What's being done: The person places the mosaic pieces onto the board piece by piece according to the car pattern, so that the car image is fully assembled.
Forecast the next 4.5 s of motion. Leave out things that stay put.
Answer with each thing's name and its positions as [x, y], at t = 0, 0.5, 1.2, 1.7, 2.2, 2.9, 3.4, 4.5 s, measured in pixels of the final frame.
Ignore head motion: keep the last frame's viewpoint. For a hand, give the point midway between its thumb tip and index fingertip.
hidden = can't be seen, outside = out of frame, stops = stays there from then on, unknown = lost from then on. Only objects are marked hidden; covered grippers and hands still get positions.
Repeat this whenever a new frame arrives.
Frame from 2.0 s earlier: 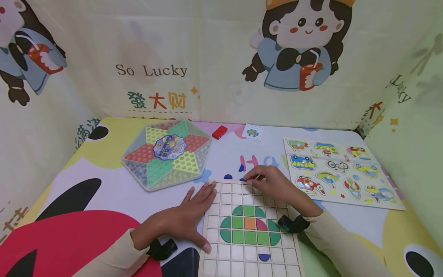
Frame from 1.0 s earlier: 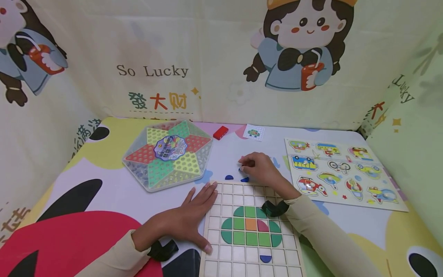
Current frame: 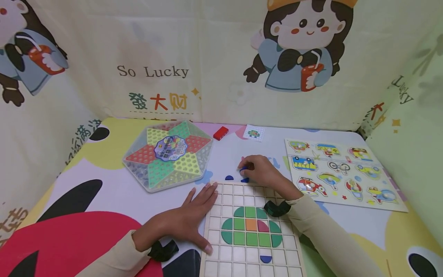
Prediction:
blue semicircle mosaic piece: [244, 168] [242, 170] [246, 168] [249, 166] [254, 178] [258, 201] [262, 222] [264, 248]
right hand: [239, 172] [240, 174] [243, 174] [247, 169] [253, 181] [256, 205] [262, 226] [262, 254]

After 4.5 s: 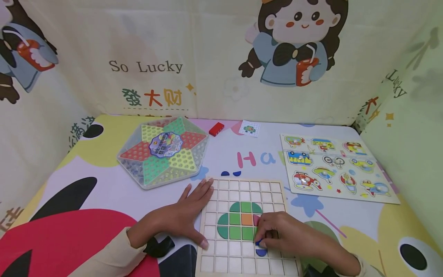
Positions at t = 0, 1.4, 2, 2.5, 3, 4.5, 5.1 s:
blue semicircle mosaic piece: [237, 173] [237, 173] [237, 173] [237, 173] [237, 173] [240, 180] [236, 204]
right hand: [257, 249] [256, 246] [249, 216] [242, 188] [236, 172] [239, 182] [235, 207]

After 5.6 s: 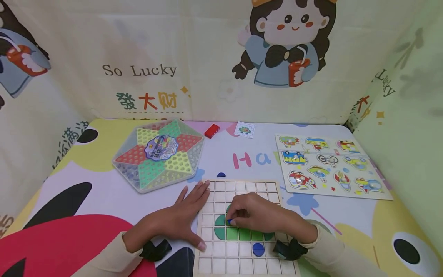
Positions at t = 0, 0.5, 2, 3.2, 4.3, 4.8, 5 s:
blue semicircle mosaic piece: [229, 222] [227, 242] [232, 252] stops
blue semicircle mosaic piece: [221, 175] [221, 175] [221, 175] [220, 175] [221, 175] [228, 170] [227, 181]
right hand: [228, 226] [225, 247] [224, 248] [219, 174] [221, 176] [228, 172] [228, 182]

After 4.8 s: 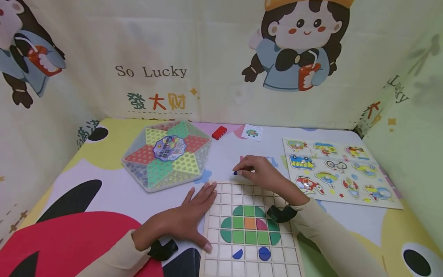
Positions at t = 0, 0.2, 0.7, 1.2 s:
blue semicircle mosaic piece: [235, 172] [235, 184] [235, 211] [232, 234]
right hand: [235, 174] [236, 184] [233, 213] [232, 236]

